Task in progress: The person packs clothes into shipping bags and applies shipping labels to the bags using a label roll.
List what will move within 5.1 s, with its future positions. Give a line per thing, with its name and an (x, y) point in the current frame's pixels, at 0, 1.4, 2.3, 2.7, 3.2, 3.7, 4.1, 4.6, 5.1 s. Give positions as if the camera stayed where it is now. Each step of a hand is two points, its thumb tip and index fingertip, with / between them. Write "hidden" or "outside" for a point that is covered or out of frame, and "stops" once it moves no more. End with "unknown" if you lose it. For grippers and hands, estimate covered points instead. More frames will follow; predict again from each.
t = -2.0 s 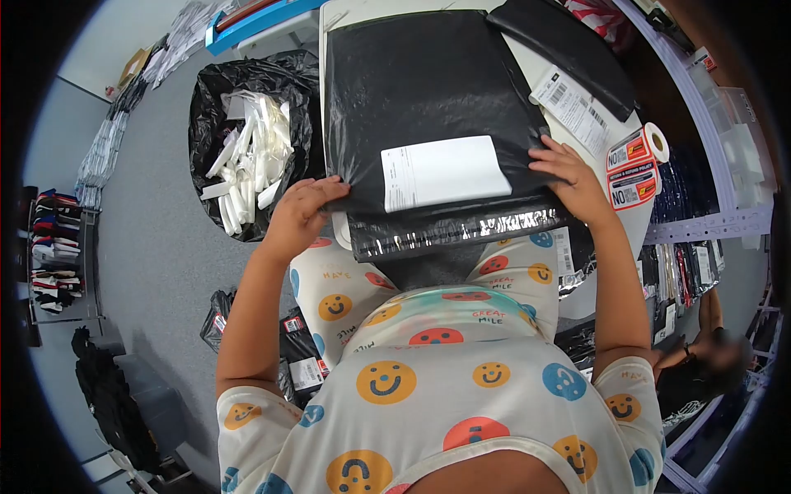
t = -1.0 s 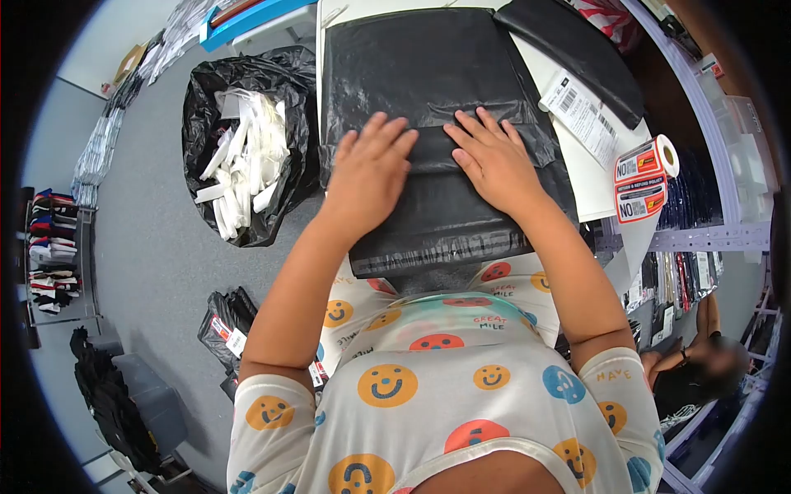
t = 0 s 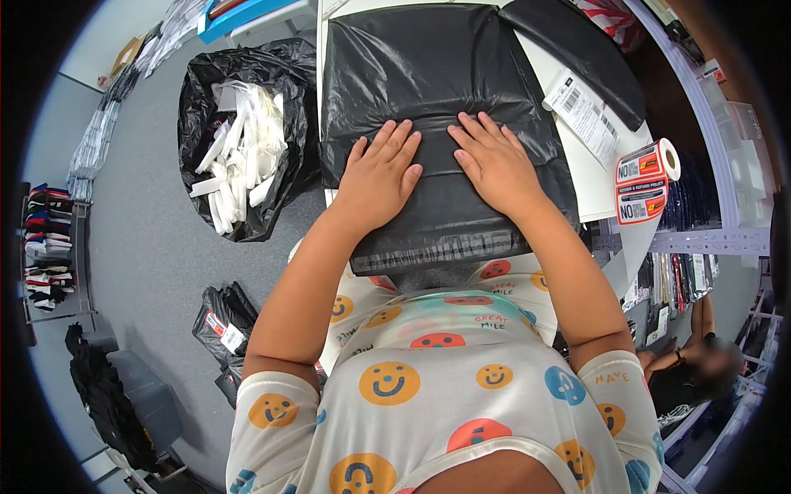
black plastic mailer bag: (433, 89) (424, 94) (442, 86) (439, 69) (432, 66) (413, 56) (423, 50) (436, 54) (436, 55)
left hand: (415, 167)/(415, 134) (318, 193)/(338, 146) (310, 161)/(331, 141) (308, 145)/(317, 130) (317, 99)/(313, 113) (322, 97)/(316, 110) (379, 78)/(377, 48) (397, 81)/(395, 54) (399, 82)/(394, 56)
right hand: (460, 153)/(456, 128) (535, 169)/(525, 125) (551, 149)/(537, 124) (550, 128)/(544, 116) (534, 78)/(541, 91) (497, 61)/(499, 38) (430, 81)/(430, 58) (426, 87)/(431, 60) (512, 88)/(527, 53)

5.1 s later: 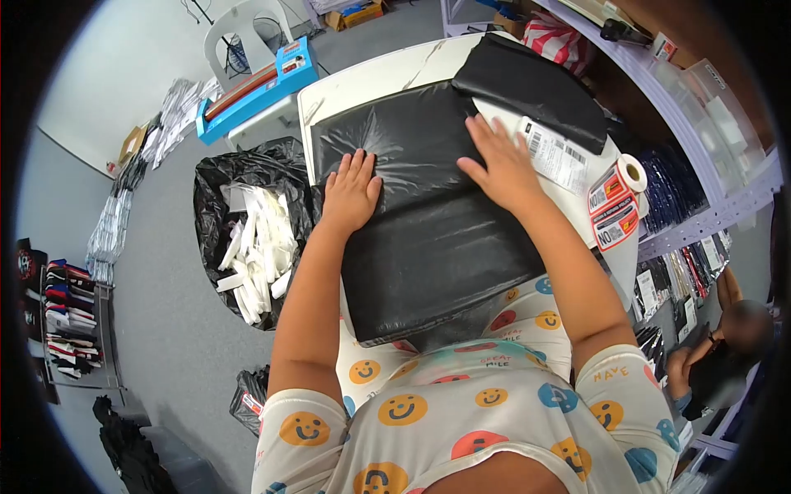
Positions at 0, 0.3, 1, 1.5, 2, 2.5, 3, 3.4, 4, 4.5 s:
black plastic mailer bag: (402, 148) (411, 150) (387, 164) (387, 164) (387, 164) (393, 155) (386, 165) (379, 172) (385, 173) (406, 153)
white barcode shipping label: (556, 154) (559, 151) (366, 376) (328, 360) (608, 41) (525, 22) (357, 127) (360, 163) (359, 170) (372, 168)
white label backing paper: hidden hidden (350, 286) (358, 296) (248, 211) hidden hidden hidden hidden hidden
left hand: (377, 180)/(369, 155) (375, 178)/(365, 153) (384, 301)/(368, 282) (368, 328)/(355, 310) (262, 209)/(242, 190) (380, 165)/(376, 162) (384, 161)/(379, 151) (323, 168)/(320, 155) (375, 160)/(366, 138) (359, 178)/(345, 156)
right hand: (470, 163)/(476, 124) (541, 165)/(542, 139) (398, 339)/(371, 285) (381, 332)/(396, 312) (650, 112)/(652, 109) (509, 82)/(495, 74) (400, 129)/(401, 124) (396, 147)/(405, 144) (395, 152)/(404, 147) (453, 148)/(471, 137)

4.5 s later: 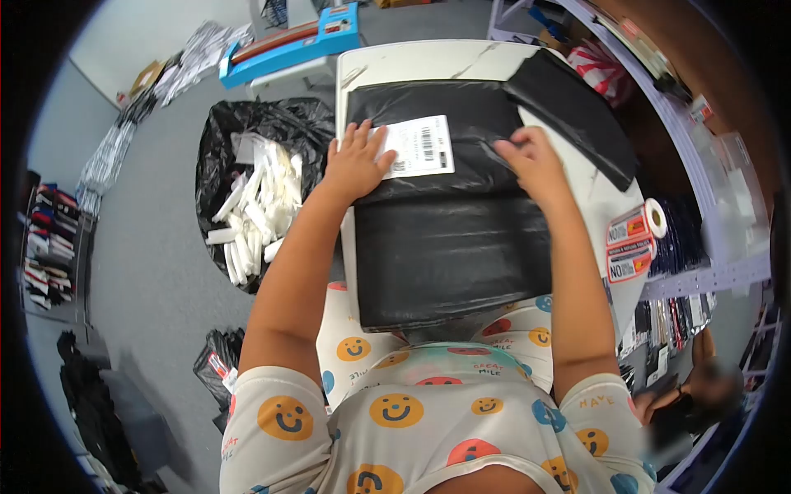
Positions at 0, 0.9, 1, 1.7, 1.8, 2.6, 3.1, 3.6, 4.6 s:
black plastic mailer bag: (445, 142) (449, 142) (449, 142) (449, 142) (449, 142) (449, 142) (449, 142) (444, 147) (222, 420)
white barcode shipping label: (410, 148) (410, 144) (410, 144) (410, 144) (410, 144) (410, 144) (410, 144) (404, 148) (213, 440)
red return policy sticker: hidden (644, 265) (643, 264) (562, 225) (552, 259) (482, 132) (485, 138) (477, 140) (258, 442)
left hand: (393, 156)/(383, 129) (645, 287)/(636, 270) (645, 281)/(636, 267) (540, 204)/(522, 185) (548, 225)/(526, 184) (399, 123)/(400, 100) (474, 142)/(469, 118) (359, 118)/(342, 124) (181, 419)/(168, 401)
right hand: (504, 151)/(522, 145) (645, 288)/(639, 279) (645, 285)/(640, 275) (671, 277)/(676, 262) (648, 276)/(631, 261) (509, 132)/(509, 137) (501, 139)/(506, 144) (504, 139)/(518, 146) (524, 161)/(524, 147)

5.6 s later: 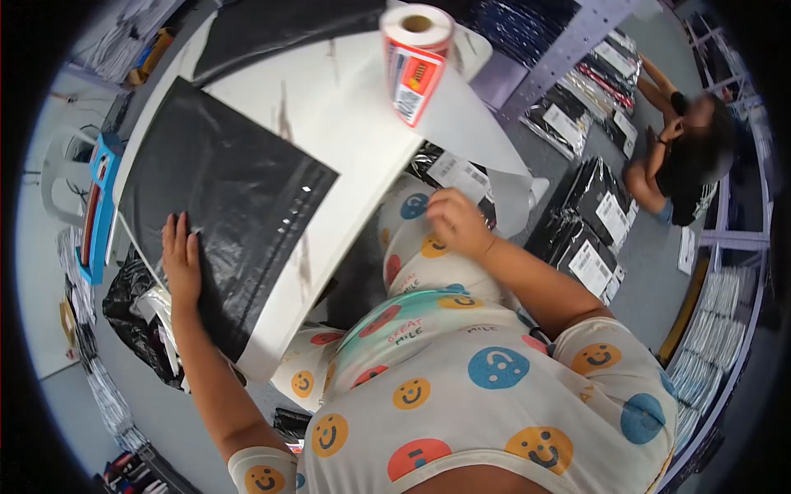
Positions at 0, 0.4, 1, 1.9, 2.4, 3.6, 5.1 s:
bagged black shirt with white print: (455, 179) (455, 179) (484, 192) (588, 407) (482, 346) (406, 291) (428, 256)
white printed order slip: (460, 175) (460, 175) (482, 198) (563, 296) (331, 165) (337, 162) (337, 162)
bagged black shirt with red print: hidden hidden hidden hidden (457, 175) (457, 175) (491, 182)
left hand: (190, 236)/(181, 215) (189, 275)/(175, 255) (195, 289)/(183, 266) (434, 355)/(435, 325) (381, 379)/(399, 374) (339, 331)/(353, 320) (370, 312)/(348, 266)
right hand: (434, 219)/(428, 212) (509, 142)/(511, 127) (462, 195)/(456, 184) (618, 304)/(602, 277) (395, 141)/(334, 105) (402, 281)/(394, 258) (493, 207)/(496, 208)

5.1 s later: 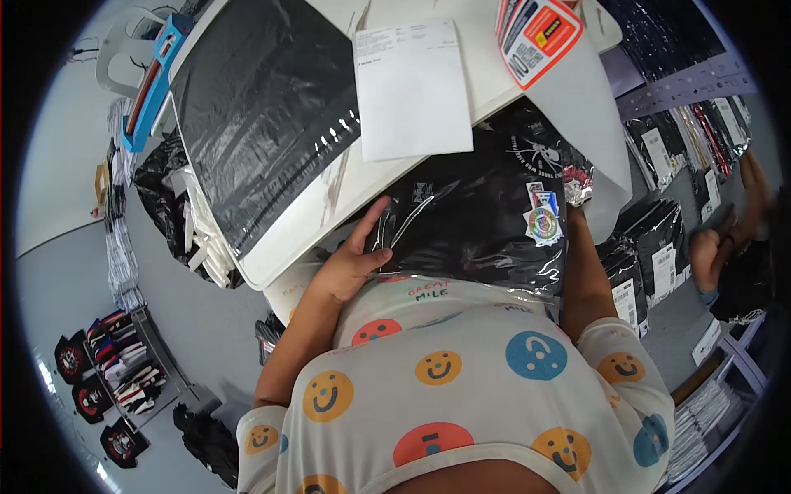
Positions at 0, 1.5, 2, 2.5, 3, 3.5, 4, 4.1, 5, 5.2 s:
bagged black shirt with white print: (476, 228) (475, 212) (468, 237) (472, 231) (439, 230) (505, 174) hidden hidden hidden hidden
bagged black shirt with red print: (569, 173) (580, 170) (630, 281) (686, 338) (469, 400) (466, 266) (474, 237) (474, 239) (401, 478) (292, 480)
left hand: (392, 260)/(388, 202) (394, 266)/(390, 206) (398, 284)/(396, 222) (394, 282)/(392, 224) (397, 280)/(404, 223) (380, 257)/(395, 224) (397, 228)/(395, 207) (395, 225)/(397, 210) (288, 485)/(281, 374) (288, 479)/(252, 389)
right hand: (560, 199)/(562, 200) (590, 169)/(595, 162) (672, 300)/(675, 265) unknown

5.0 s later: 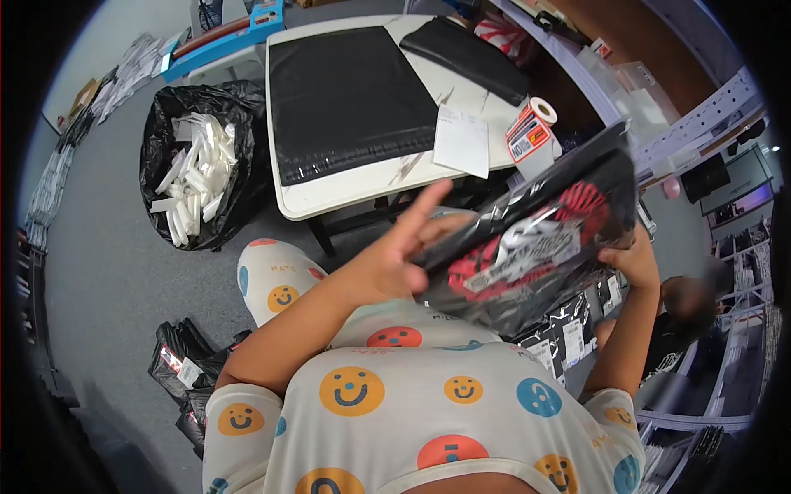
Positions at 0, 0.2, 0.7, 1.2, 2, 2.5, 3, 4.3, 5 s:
bagged black shirt with white print: hidden hidden hidden hidden (406, 189) (381, 206) (393, 214) hidden hidden
bagged black shirt with red print: (531, 241) (520, 170) (420, 257) (416, 227) (428, 164) (404, 177) (421, 177) (352, 202) (360, 42)
black plastic mailer bag: (346, 101) (346, 101) (346, 101) (336, 90) (308, 104) (310, 104) (313, 92) (331, 116) (339, 125)
left hand: (424, 284)/(449, 180) (436, 264)/(442, 169) (339, 206)/(335, 221) (294, 172)/(285, 143) (285, 184)/(272, 138) (294, 152)/(277, 115) (305, 140)/(314, 100) (265, 207)/(270, 196) (240, 75)/(251, 78)
right hand: (598, 257)/(600, 205) (605, 206)/(608, 167) (487, 264)/(484, 247) (462, 238)/(462, 237) (460, 186)/(440, 202) (444, 190)/(429, 194) (451, 195)/(448, 192) (444, 158)/(435, 158) (465, 54)/(450, 55)

